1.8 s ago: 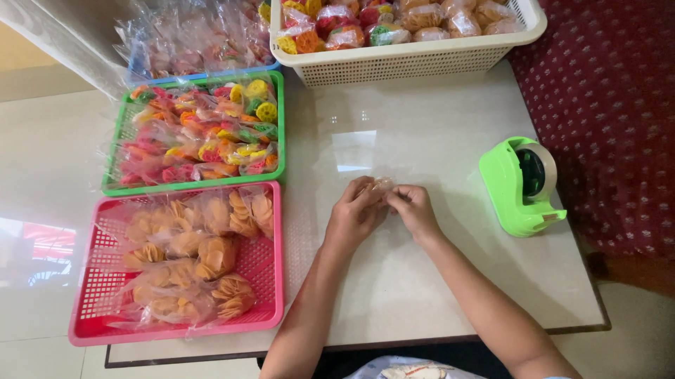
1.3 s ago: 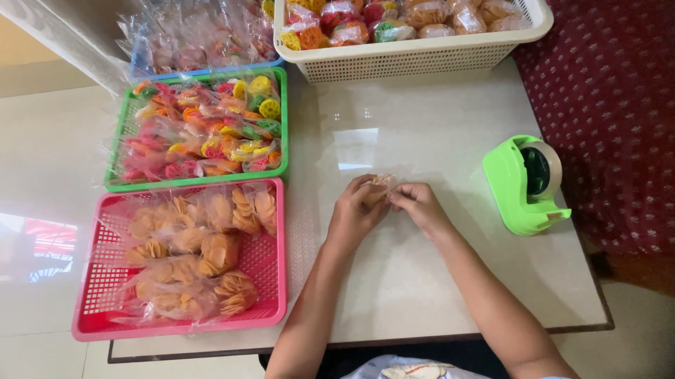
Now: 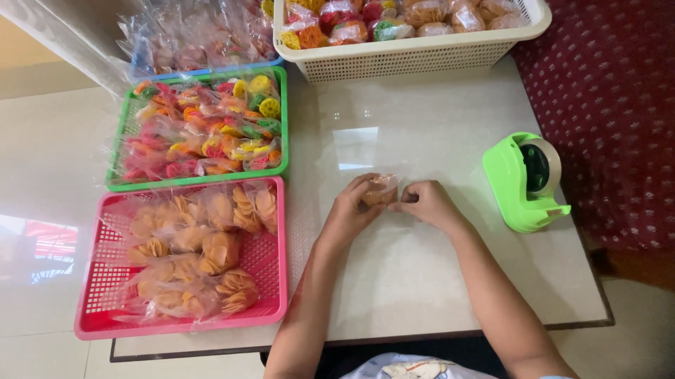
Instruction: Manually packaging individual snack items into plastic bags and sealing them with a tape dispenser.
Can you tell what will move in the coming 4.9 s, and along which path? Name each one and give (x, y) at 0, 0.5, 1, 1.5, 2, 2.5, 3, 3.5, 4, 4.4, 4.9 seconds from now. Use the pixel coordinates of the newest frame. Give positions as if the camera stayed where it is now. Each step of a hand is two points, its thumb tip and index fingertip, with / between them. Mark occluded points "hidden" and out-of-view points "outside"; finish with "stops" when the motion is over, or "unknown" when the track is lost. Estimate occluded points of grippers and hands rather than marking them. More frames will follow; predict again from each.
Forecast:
clear bag of orange-brown crackers: (380, 193) (381, 197) (383, 199) (381, 197) (386, 181) (395, 195) (391, 191) (388, 195) (389, 184) (424, 91) outside
left hand: (384, 209)/(385, 189) (386, 216)/(391, 196) (388, 217)/(394, 197) (386, 216)/(392, 194) (394, 196)/(380, 169) (391, 196)/(373, 168) (381, 187)/(382, 176) (376, 184)/(379, 176) (388, 190)/(373, 170) (419, 101)/(398, 82) outside
right hand: (391, 206)/(408, 210) (390, 200)/(409, 208) (394, 197)/(409, 208) (390, 210)/(407, 209) (381, 213)/(386, 163) (397, 186)/(396, 183) (390, 194)/(395, 179) (406, 179)/(398, 178) (391, 193)/(398, 174) (430, 91)/(438, 78) outside

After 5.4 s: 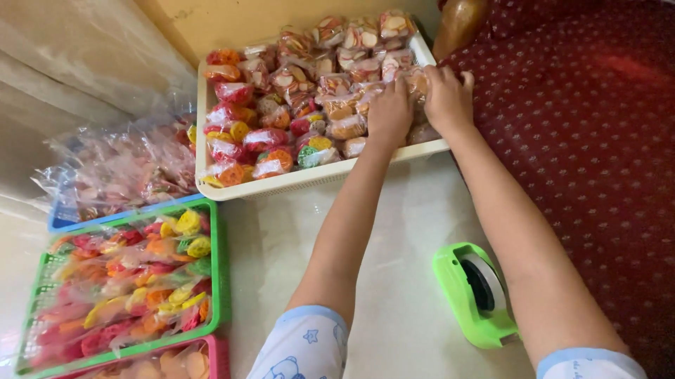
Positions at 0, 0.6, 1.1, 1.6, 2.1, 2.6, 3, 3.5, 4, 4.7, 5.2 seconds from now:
clear bag of orange-brown crackers: (418, 84) (412, 86) (386, 97) (390, 100) (395, 103) stops
clear bag of orange-brown crackers: (197, 365) (197, 365) (196, 362) (196, 358) (195, 354) outside (342, 314) (344, 322) stops
left hand: (413, 93)/(400, 73) (406, 102)/(399, 79) (368, 140)/(378, 117) (190, 370)/(181, 345) (202, 356)/(190, 350) outside (313, 316)/(319, 311) (333, 302)/(338, 297) (319, 313)/(341, 317) (361, 331)/(354, 315) (343, 313)/(345, 304)
right hand: (432, 83)/(423, 72) (425, 94)/(414, 72) (406, 98)/(401, 67) (206, 340)/(184, 324) (190, 350)/(186, 347) outside/(190, 353) (346, 293)/(342, 294) (355, 305)/(345, 280) (367, 292)/(370, 298) (361, 303)/(360, 302) (358, 296)/(356, 298)

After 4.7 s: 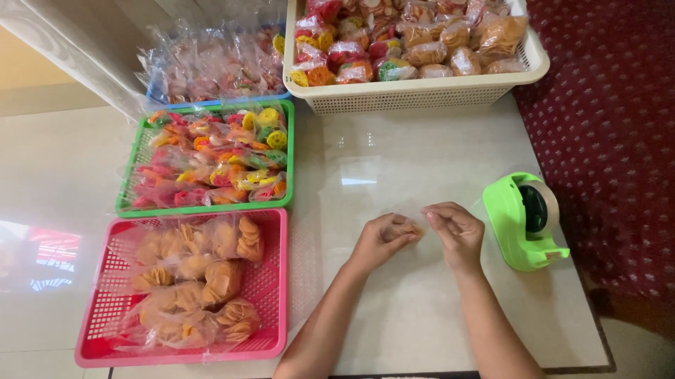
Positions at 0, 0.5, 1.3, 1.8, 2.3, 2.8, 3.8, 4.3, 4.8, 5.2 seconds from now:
clear bag of orange-brown crackers: (408, 231) (406, 236) (401, 232) (402, 258) (403, 248) (403, 246) (402, 245) (394, 224) stops
left hand: (420, 241)/(414, 229) (404, 225)/(406, 218) (407, 228)/(407, 213) (404, 246)/(411, 243) (404, 236)/(414, 227) (402, 235)/(405, 230) (407, 237)/(403, 238) (395, 217)/(386, 218) (395, 219)/(395, 214) (396, 220)/(399, 203)
right hand: (429, 213)/(427, 213) (425, 209)/(422, 211) (406, 221)/(402, 220) (415, 247)/(411, 226) (424, 230)/(418, 225) (426, 230)/(417, 227) (431, 228)/(417, 239) (412, 214)/(427, 188) (399, 217)/(404, 212) (403, 213)/(405, 208)

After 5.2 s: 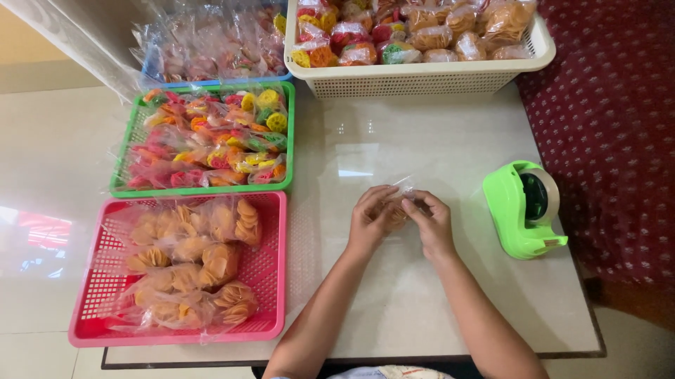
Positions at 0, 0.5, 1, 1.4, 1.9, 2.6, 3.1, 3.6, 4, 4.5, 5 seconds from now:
clear bag of orange-brown crackers: (394, 213) (390, 219) (382, 228) (382, 228) (385, 225) (389, 227) (387, 227) (390, 226) (393, 224) stops
left hand: (395, 207)/(399, 189) (393, 203)/(392, 191) (379, 198)/(384, 190) (377, 199)/(384, 197) (383, 202)/(379, 198) (395, 208)/(394, 204) (390, 207)/(394, 202) (393, 205)/(393, 197) (393, 208)/(395, 194) (400, 213)/(402, 201) (394, 213)/(404, 205)
right hand: (402, 199)/(405, 195) (395, 208)/(396, 206) (391, 211)/(393, 199) (393, 210)/(392, 205) (397, 207)/(395, 203) (399, 207)/(400, 201) (401, 209)/(396, 206) (395, 209)/(396, 200) (402, 205)/(401, 203) (403, 205)/(401, 206) (400, 212)/(400, 215)

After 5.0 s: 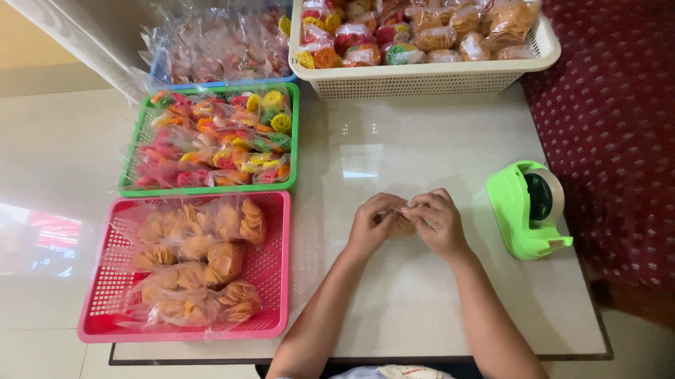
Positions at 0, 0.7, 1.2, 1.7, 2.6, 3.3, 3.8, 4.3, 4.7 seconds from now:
left hand: (398, 212)/(409, 204) (413, 227)/(411, 211) (413, 228)/(402, 219) (412, 224)/(406, 219) (405, 221)/(400, 213) (405, 220)/(401, 206) stops
right hand: (404, 211)/(404, 214) (412, 215)/(412, 214) (419, 212)/(410, 208) (408, 209)/(407, 198) (571, 215)/(569, 220) (555, 223)/(552, 237) (611, 254)/(553, 252) (555, 250)/(553, 261) (552, 249)/(546, 253)

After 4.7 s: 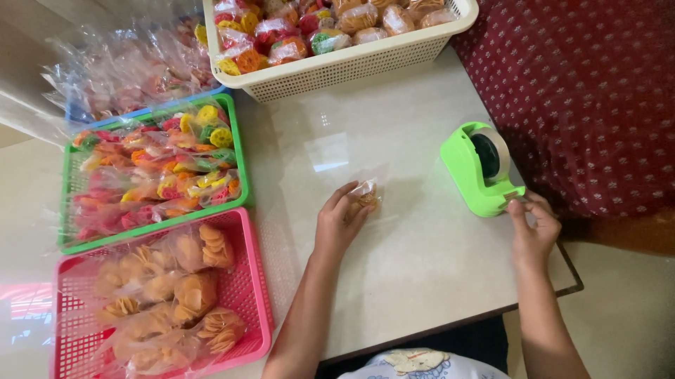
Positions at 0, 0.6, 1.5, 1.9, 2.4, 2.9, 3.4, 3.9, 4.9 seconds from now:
left hand: (370, 207)/(362, 195) (370, 208)/(362, 194) (369, 208)/(362, 195) (369, 207)/(361, 200) (369, 208)/(361, 198) (369, 207)/(361, 195) (373, 210)/(365, 205) (380, 211)/(371, 210) (377, 208)/(374, 201)
right hand: (512, 201)/(509, 206) (513, 204)/(513, 206) (512, 205)/(509, 209) (511, 205)/(508, 205) (511, 206)/(508, 203) (519, 212)/(522, 223) (462, 227)/(460, 227) (381, 206)/(377, 208) (379, 202)/(376, 209)

